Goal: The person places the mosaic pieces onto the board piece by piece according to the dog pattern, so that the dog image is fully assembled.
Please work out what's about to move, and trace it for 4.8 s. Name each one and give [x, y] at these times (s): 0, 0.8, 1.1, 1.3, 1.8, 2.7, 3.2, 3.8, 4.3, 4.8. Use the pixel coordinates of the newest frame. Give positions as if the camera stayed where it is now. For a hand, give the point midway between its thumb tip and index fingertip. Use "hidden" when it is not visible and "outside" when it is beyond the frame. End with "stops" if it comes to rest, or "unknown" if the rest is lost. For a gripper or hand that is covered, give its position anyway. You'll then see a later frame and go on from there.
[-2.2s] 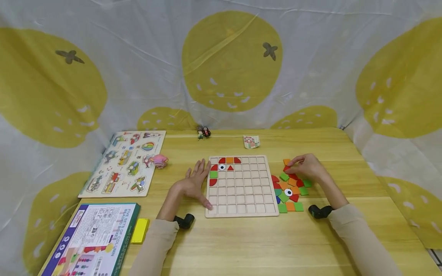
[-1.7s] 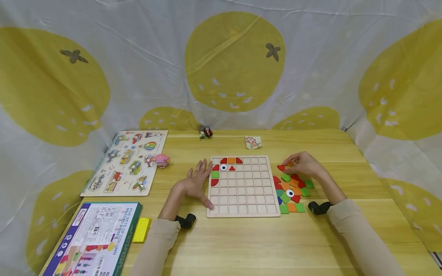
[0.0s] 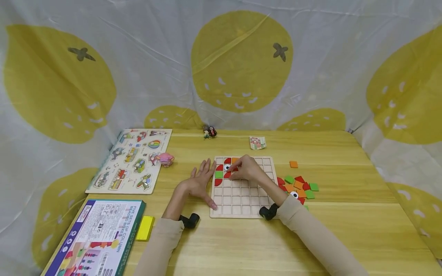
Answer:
red quarter-circle tile: [300, 179] [300, 179] [300, 179] [301, 177] [303, 174] [228, 182] stops
right hand: [224, 176] [275, 171] [296, 178] [295, 176] [299, 175] [224, 185] [226, 183] [299, 172] [294, 168] [296, 178]

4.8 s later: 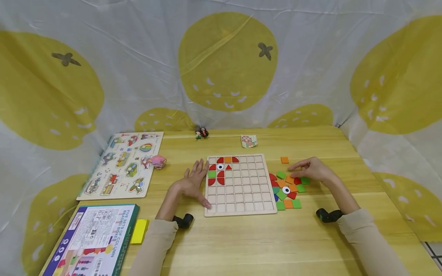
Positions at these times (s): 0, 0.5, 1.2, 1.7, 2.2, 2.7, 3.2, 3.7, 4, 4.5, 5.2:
round white eye tile: [286, 189] [286, 189] [286, 189] [288, 182] [289, 178] [254, 166] [236, 167] stops
right hand: [287, 173] [287, 185] [283, 184] [284, 183] [284, 180] [249, 168] [232, 167] [231, 167] [239, 165] [288, 174] [295, 177]

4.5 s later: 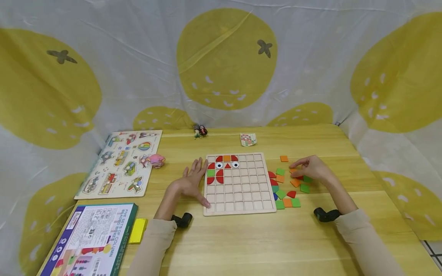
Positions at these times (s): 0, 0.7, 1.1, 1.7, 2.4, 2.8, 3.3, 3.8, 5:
red quarter-circle tile: [299, 177] [298, 173] [297, 172] [239, 172] stops
red quarter-circle tile: [272, 175] [272, 175] [272, 175] [272, 175] [272, 175] [272, 175] [272, 175] [276, 169] [275, 162]
right hand: [287, 172] [294, 176] [293, 174] [235, 174] [233, 174] [266, 173] [268, 176] [270, 172] [269, 165]

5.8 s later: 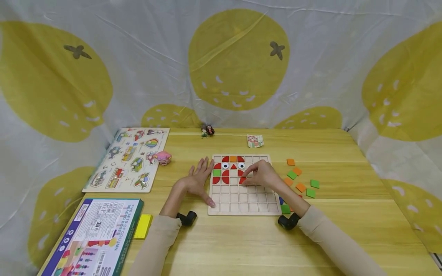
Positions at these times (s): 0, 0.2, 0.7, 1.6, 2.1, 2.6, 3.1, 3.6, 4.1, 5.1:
orange square tile: [291, 162] [291, 162] [291, 162] [287, 163] [243, 175] [235, 181] stops
red quarter-circle tile: [280, 186] [280, 186] [280, 186] [280, 186] [280, 186] [280, 186] [280, 186] [280, 186] [280, 186] [267, 168]
right hand: [238, 181] [236, 181] [253, 170] [284, 164] [241, 177] [232, 182] [240, 174] [296, 176] [278, 185] [261, 169]

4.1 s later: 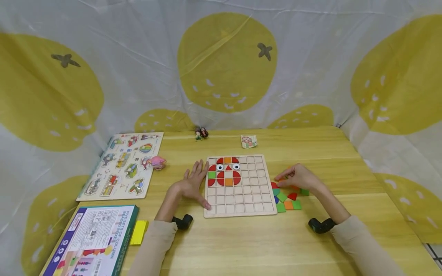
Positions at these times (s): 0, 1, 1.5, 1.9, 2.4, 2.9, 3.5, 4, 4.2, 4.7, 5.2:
red quarter-circle tile: [274, 185] [261, 168] [244, 166] stops
green square tile: [286, 174] [286, 174] [286, 174] [286, 174] [286, 174] [286, 174] [286, 171] [261, 174] [249, 174] [244, 173] [244, 174]
right hand: [273, 184] [255, 169] [238, 168] [239, 168] [259, 162] [289, 187] [282, 173] [259, 174] [246, 174] [241, 174] [241, 174]

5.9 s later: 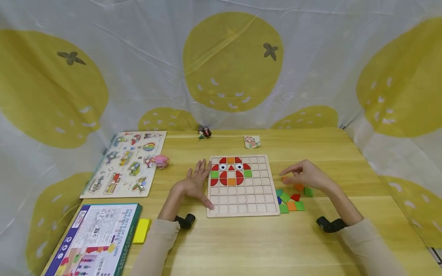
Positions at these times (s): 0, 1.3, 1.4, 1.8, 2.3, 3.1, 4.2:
red quarter-circle tile: [296, 197] [289, 187] [288, 187] [285, 186] [265, 181] [249, 181] [251, 181]
right hand: [278, 180] [289, 189] [287, 190] [284, 189] [264, 184] [247, 182] [309, 183]

